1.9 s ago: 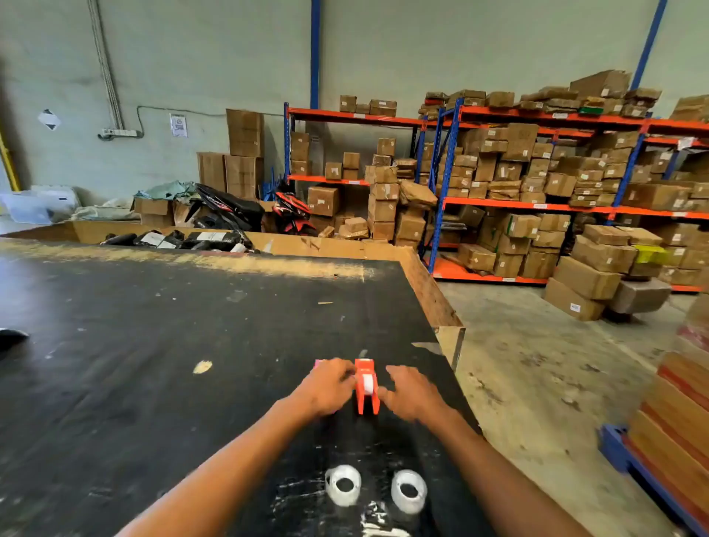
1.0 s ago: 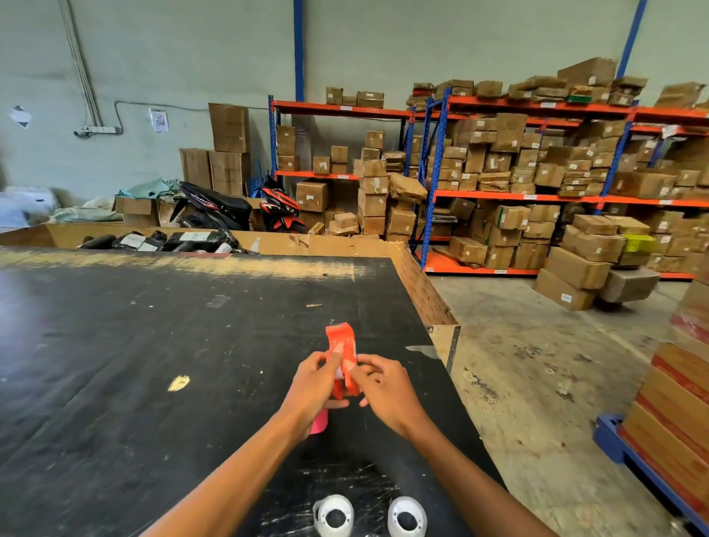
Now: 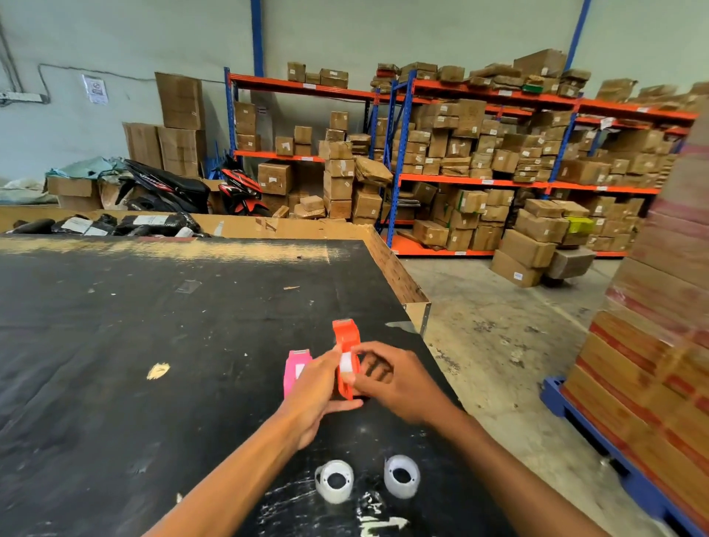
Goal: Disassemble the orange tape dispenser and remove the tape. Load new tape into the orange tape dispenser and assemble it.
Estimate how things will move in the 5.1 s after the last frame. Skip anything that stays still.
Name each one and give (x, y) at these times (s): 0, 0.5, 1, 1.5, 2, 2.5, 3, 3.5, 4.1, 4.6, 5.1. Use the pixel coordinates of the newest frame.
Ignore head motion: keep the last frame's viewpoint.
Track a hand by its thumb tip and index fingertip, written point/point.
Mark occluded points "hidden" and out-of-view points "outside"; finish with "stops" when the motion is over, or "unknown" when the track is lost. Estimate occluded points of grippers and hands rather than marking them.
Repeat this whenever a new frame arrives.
orange tape dispenser body: (347, 352) (386, 375) (349, 387) (319, 391) (304, 363) (290, 360) (321, 353) (320, 346) (330, 354) (335, 360) (334, 355)
orange dispenser side cover: (356, 373) (367, 388) (367, 388) (367, 388) (357, 377) (330, 351) (348, 353) (341, 366) (346, 375) (350, 369) (347, 362)
thin used tape roll: (348, 367) (448, 467) (447, 474) (446, 482) stops
full clear tape roll: (401, 476) (401, 476) (396, 461) (339, 398) (311, 369) (298, 368) (325, 361) (323, 358) (330, 371) (335, 370) (326, 371)
left hand: (343, 348)/(368, 353) (383, 366)/(393, 376) (345, 382)/(357, 405) (319, 386)/(334, 403) (298, 360)/(315, 372) (286, 355)/(307, 366) (315, 348)/(339, 368) (312, 343)/(331, 336) (324, 350)/(325, 325) (332, 349)/(340, 329) (326, 351)/(334, 327)
right hand: (345, 377)/(345, 354) (439, 474)/(442, 453) (386, 477)/(379, 424) (340, 416)/(344, 356) (348, 358)/(351, 366) (328, 353)/(327, 338) (341, 360)/(340, 336) (334, 357)/(322, 346) (326, 353)/(325, 347) (345, 310)/(345, 311) (343, 305)/(345, 310)

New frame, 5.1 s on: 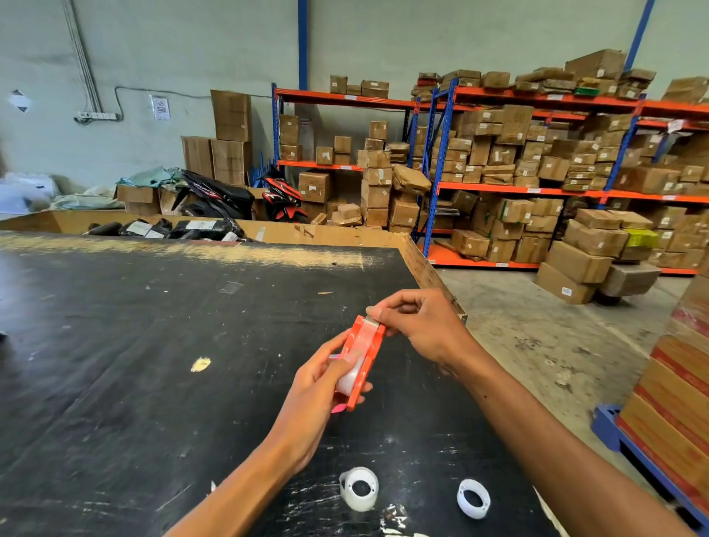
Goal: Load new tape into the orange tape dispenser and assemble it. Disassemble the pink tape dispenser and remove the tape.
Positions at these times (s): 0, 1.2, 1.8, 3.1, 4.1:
orange tape dispenser body: (359, 359) (399, 360) (398, 370) (375, 379) (375, 379)
orange dispenser side cover: (369, 365) (402, 379) (399, 389) hidden hidden
full clear tape roll: (351, 374) (396, 370) (392, 380) hidden (386, 377)
thin used tape roll: (331, 378) (331, 378) (331, 378) (349, 360) (369, 394)
small clear tape spindle: hidden hidden hidden (344, 362) (360, 395)
left hand: (352, 355)/(360, 332) (388, 345)/(405, 355) (380, 374)/(393, 387) (334, 402)/(324, 362) (361, 391)/(376, 395)
right hand: (370, 311)/(372, 315) (402, 359)/(389, 370) (400, 364)/(389, 379) (338, 369)/(343, 362) (365, 405)/(364, 375)

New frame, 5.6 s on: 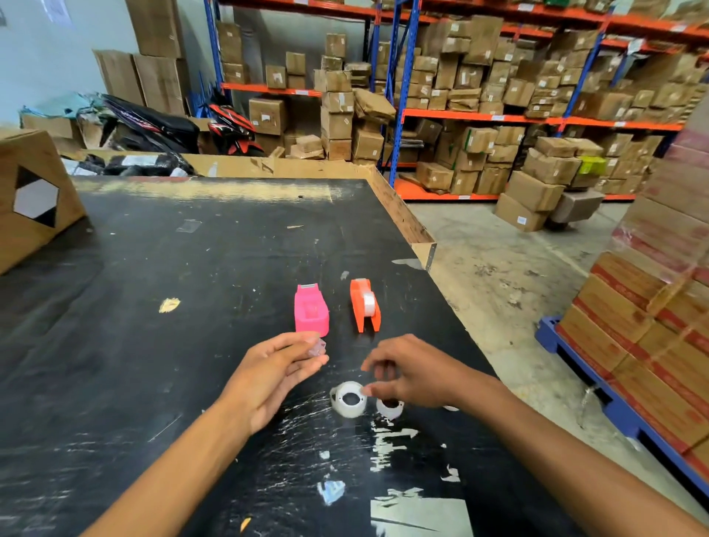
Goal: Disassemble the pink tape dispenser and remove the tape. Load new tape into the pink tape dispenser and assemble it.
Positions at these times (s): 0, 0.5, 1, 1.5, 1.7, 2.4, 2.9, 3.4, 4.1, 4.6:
full clear tape roll: (349, 399) (315, 339) (320, 320) (331, 304) (328, 305) (310, 274) (307, 293) (310, 300) stops
small clear tape spindle: (317, 348) (299, 340) (307, 321) (324, 305) (325, 305) (304, 278) hidden hidden hidden hidden
left hand: (314, 343)/(321, 338) (299, 338)/(301, 335) (308, 320)/(313, 322) (321, 303)/(336, 301) (340, 299)/(340, 307) (286, 282)/(303, 279) (310, 313)/(307, 296) stops
right hand: (360, 393)/(360, 370) (314, 354)/(314, 318) (315, 336)/(320, 272) (322, 319)/(344, 243) (319, 322)/(334, 245) (301, 283)/(308, 271) (301, 298)/(314, 301) (302, 307)/(309, 305) (304, 297)/(307, 294) (308, 278)/(308, 276)

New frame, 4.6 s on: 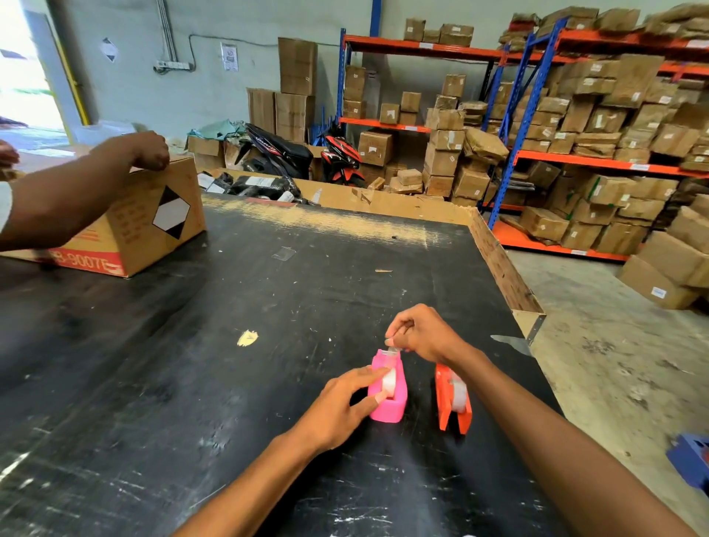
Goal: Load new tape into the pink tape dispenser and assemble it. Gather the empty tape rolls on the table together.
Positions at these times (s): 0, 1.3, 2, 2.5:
thin used tape roll: outside outside outside (331, 411)
thin used tape roll: outside outside (456, 533) (295, 395)
left hand: (385, 394)/(388, 366) (398, 393)/(390, 340) outside/(476, 531) (289, 407)/(295, 391)
right hand: (390, 343)/(390, 341) (425, 346)/(423, 352) outside (331, 416)/(326, 383)

